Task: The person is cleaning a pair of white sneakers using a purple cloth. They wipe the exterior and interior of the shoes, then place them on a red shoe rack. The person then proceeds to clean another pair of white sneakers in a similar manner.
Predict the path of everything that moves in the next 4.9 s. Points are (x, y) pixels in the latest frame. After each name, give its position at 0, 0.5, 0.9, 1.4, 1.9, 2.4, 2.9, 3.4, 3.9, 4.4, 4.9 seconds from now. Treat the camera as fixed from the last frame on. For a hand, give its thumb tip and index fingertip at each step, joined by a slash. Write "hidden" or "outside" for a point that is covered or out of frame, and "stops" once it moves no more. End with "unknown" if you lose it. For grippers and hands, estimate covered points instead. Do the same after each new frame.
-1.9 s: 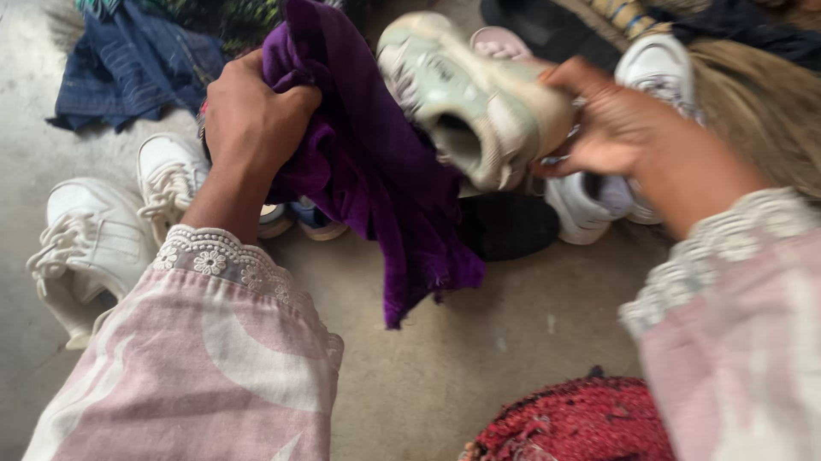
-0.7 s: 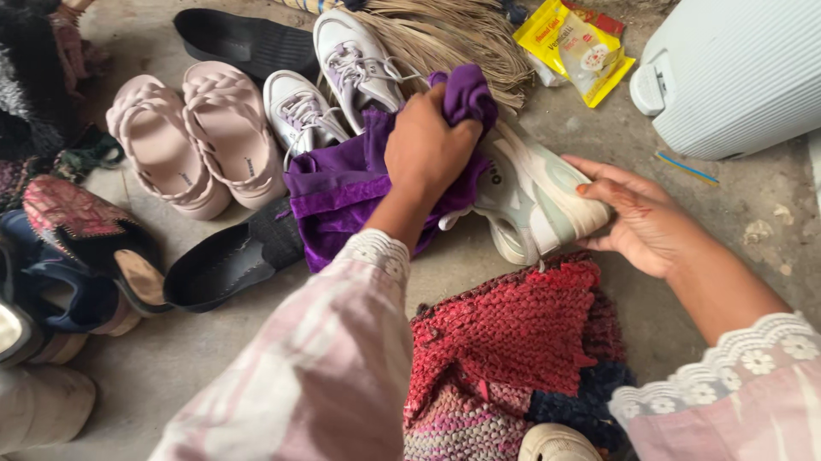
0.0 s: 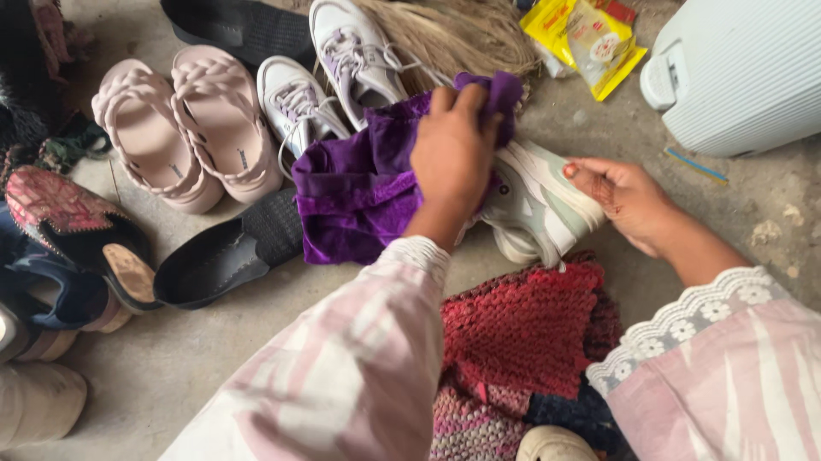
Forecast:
purple cloth: (378, 179) (375, 188) (392, 197) (428, 204) (449, 183) (413, 159) (446, 163) (525, 170) (523, 195) (552, 178) (393, 148)
white and mint green sneaker: (545, 199) (536, 200) (538, 197) (538, 198) (522, 166) (559, 142) (560, 124) (573, 86) (584, 75) (582, 65) (500, 138)
left hand: (497, 116)/(485, 99) (473, 139)/(464, 116) (488, 136)/(471, 116) (479, 114)/(453, 109) (457, 105)/(461, 106) (524, 113)/(492, 90) (531, 143)/(520, 106) (551, 119)/(537, 83) (569, 175)/(576, 139) (528, 151)/(534, 112) (339, 38)/outside
right hand: (573, 177)/(559, 172) (590, 182)/(571, 179) (591, 179)/(571, 182) (595, 172)/(571, 181) (520, 213)/(530, 130) (585, 145)/(586, 143) (603, 130)/(596, 113) (630, 109)/(608, 94) (615, 103)/(603, 87) (560, 101)/(548, 79) (554, 107)/(550, 86)

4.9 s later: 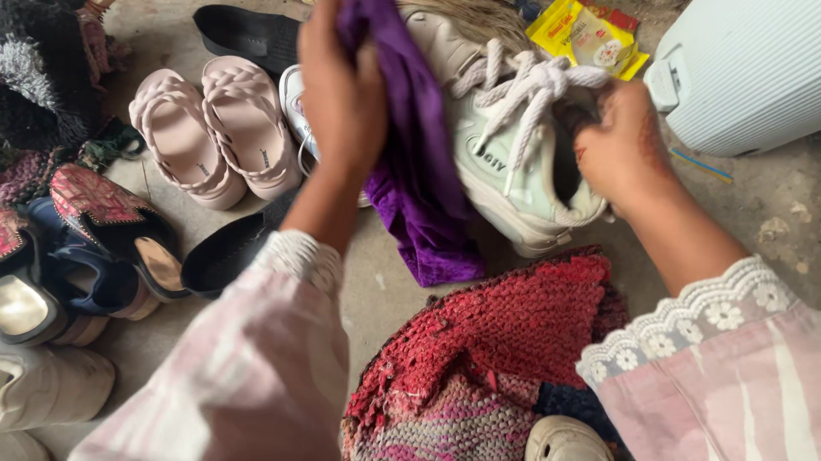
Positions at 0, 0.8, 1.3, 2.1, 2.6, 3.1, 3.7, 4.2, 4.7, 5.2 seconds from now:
purple cloth: (413, 147) (434, 177) (464, 166) (470, 179) (456, 209) (474, 211) (456, 210) (472, 225) (483, 213) (482, 210)
white and mint green sneaker: (513, 141) (522, 171) (535, 184) (543, 198) (581, 212) (563, 205) (572, 202) (572, 204) (566, 191) (563, 194)
left hand: (367, 46)/outside (423, 101)/(420, 75) (463, 129)/(475, 84) (447, 135)/(438, 73) (560, 184)/(527, 147) (486, 165)/(475, 142) (539, 188)/(526, 164) (509, 169)/(492, 150) (488, 163)/(468, 146) (492, 147)/(469, 134)
right hand: (564, 111)/(560, 92) (583, 152)/(545, 119) (594, 158)/(567, 124) (585, 183)/(593, 157) (568, 183)/(566, 191) (563, 162)/(555, 188) (558, 166)/(552, 175) (576, 165)/(568, 174) (584, 162)/(577, 174) (571, 159)/(568, 176)

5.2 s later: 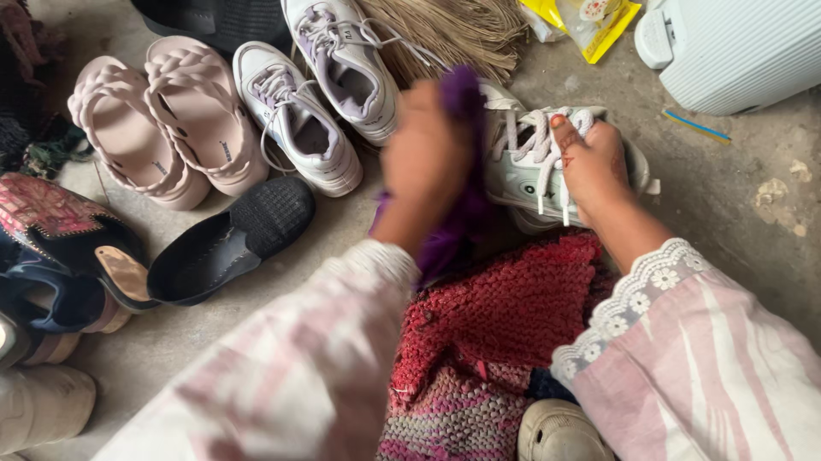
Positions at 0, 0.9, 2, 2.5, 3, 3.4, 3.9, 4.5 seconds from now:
purple cloth: (455, 186) (425, 185) (416, 149) (418, 196) (417, 193) (417, 187) (424, 198) (420, 198)
white and mint green sneaker: (545, 160) (554, 168) (563, 108) (560, 170) (550, 160) (556, 161) (546, 159) (525, 158)
left hand: (461, 115)/(435, 101) (495, 130)/(492, 89) (400, 49)/(362, 36) (509, 176)/(510, 143) (461, 140)/(457, 119) (486, 163)/(478, 137) (470, 138)/(450, 131) (403, 142)/(375, 125)
right hand: (552, 120)/(550, 139) (549, 126)/(545, 138) (531, 172)/(531, 163) (527, 232)/(519, 213) (529, 210)/(549, 224) (528, 208)/(518, 198) (528, 204)/(525, 197) (502, 192)/(505, 178)

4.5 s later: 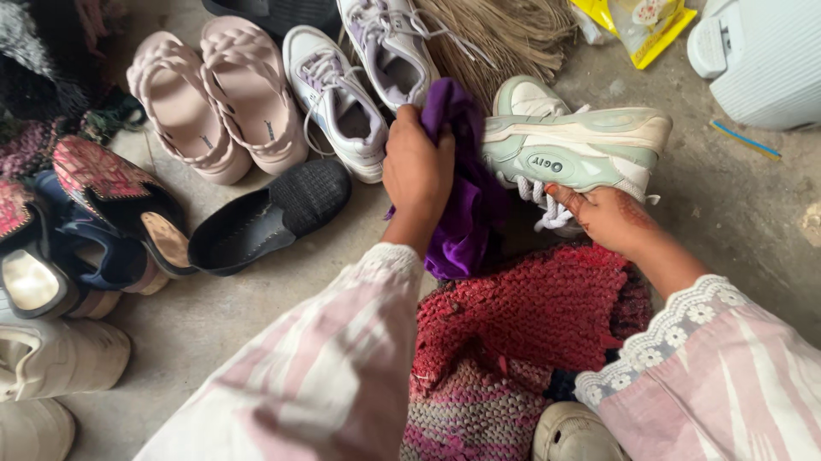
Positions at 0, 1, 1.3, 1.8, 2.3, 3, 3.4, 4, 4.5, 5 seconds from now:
purple cloth: (462, 186) (449, 201) (459, 218) (468, 168) (487, 170) (506, 185) (492, 226) (483, 157) (480, 130) (483, 114)
white and mint green sneaker: (571, 154) (584, 146) (586, 151) (587, 111) (600, 123) (610, 112) (613, 102) (595, 113) (597, 100) (592, 105)
left hand: (450, 128)/(424, 110) (513, 158)/(496, 124) (545, 213)/(537, 178) (595, 152)/(565, 110) (585, 162)/(572, 106) (559, 141)/(559, 93) (528, 211)/(531, 171) (516, 71)/(509, 44) (452, 43)/(440, 10) (486, 11)/outside
right hand: (545, 186)/(547, 174) (588, 160)/(556, 155) (590, 142)/(584, 136) (624, 105)/(614, 93) (633, 75)/(634, 76) (656, 82)/(652, 75) (658, 79)/(651, 66) (629, 64)/(628, 57) (642, 45)/(636, 44) (621, 57)/(626, 50)

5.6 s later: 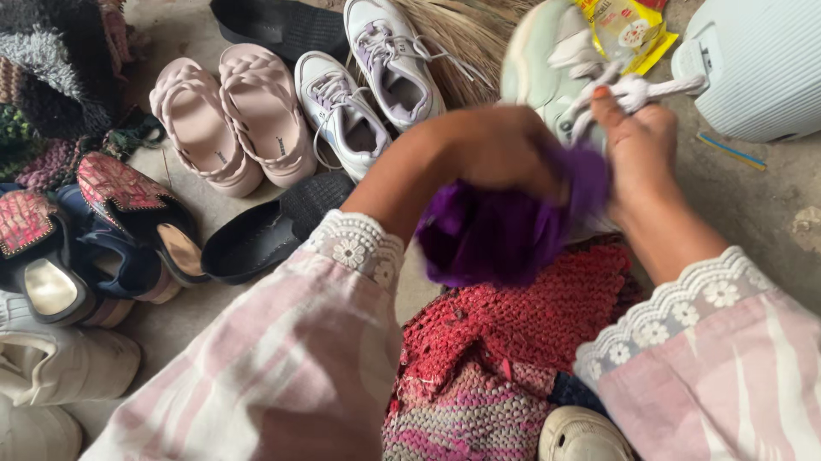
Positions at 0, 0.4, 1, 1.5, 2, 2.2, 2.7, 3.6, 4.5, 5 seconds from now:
purple cloth: (503, 224) (500, 217) (496, 169) (484, 178) (478, 207) (459, 208) (387, 163) (495, 165) (490, 156) (478, 160)
white and mint green sneaker: (564, 109) (571, 107) (579, 123) (639, 96) (593, 109) (562, 129) (501, 100) (472, 215) stops
white and mint green sneaker: (573, 205) (573, 205) (573, 205) (573, 205) (573, 205) (573, 205) (573, 205) (569, 150) (546, 160) (536, 128)
left hand: (551, 156)/(550, 129) (544, 142)/(539, 116) (488, 71)/(484, 51) (500, 87)/(508, 62) (487, 118)/(489, 97) (449, 94)/(446, 66) (475, 44)/(455, 36) (564, 105)/(563, 68) (511, 98)/(505, 49) (492, 91)/(479, 50)
right hand: (596, 94)/(590, 109) (602, 93)/(599, 98) (562, 130)/(576, 109) (586, 155)/(586, 139) (604, 134)/(596, 125) (581, 121)/(584, 97) (584, 169)/(594, 163) (595, 128)/(587, 98) (555, 140)/(549, 112) (583, 124)/(564, 97)

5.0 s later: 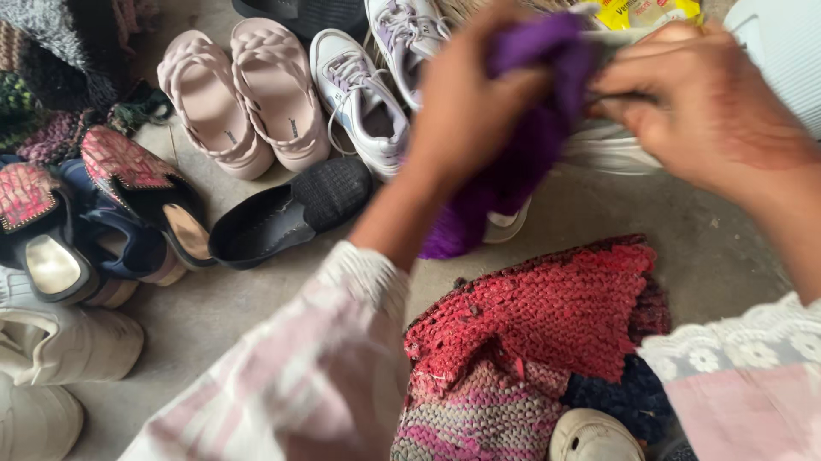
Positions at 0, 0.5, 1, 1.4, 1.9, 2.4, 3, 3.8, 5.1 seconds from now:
purple cloth: (507, 147) (425, 166) (424, 169) (415, 173) (375, 167) stops
white and mint green sneaker: (504, 220) (504, 220) (504, 220) (504, 220) (507, 171) (544, 151) (565, 162) (536, 136) (510, 106)
white and mint green sneaker: (616, 115) hidden hidden hidden (652, 91) (708, 129) (659, 181) (638, 147) (583, 131)
left hand: (520, 71)/(508, 25) (426, 73)/(409, 46) (437, 83)/(414, 53) (417, 92)/(394, 58) (469, 122)/(485, 83) (514, 126)/(518, 113) (561, 210)/(536, 162) (532, 196)/(528, 171) (483, 158)/(472, 155)
right hand: (618, 112)/(599, 81) (627, 117)/(580, 95) (650, 117)/(588, 98) (663, 89)/(621, 63) (714, 90)/(723, 64) (779, 133)/(792, 114) (630, 237)/(654, 215) (603, 212)/(622, 206) (606, 184)/(600, 189)

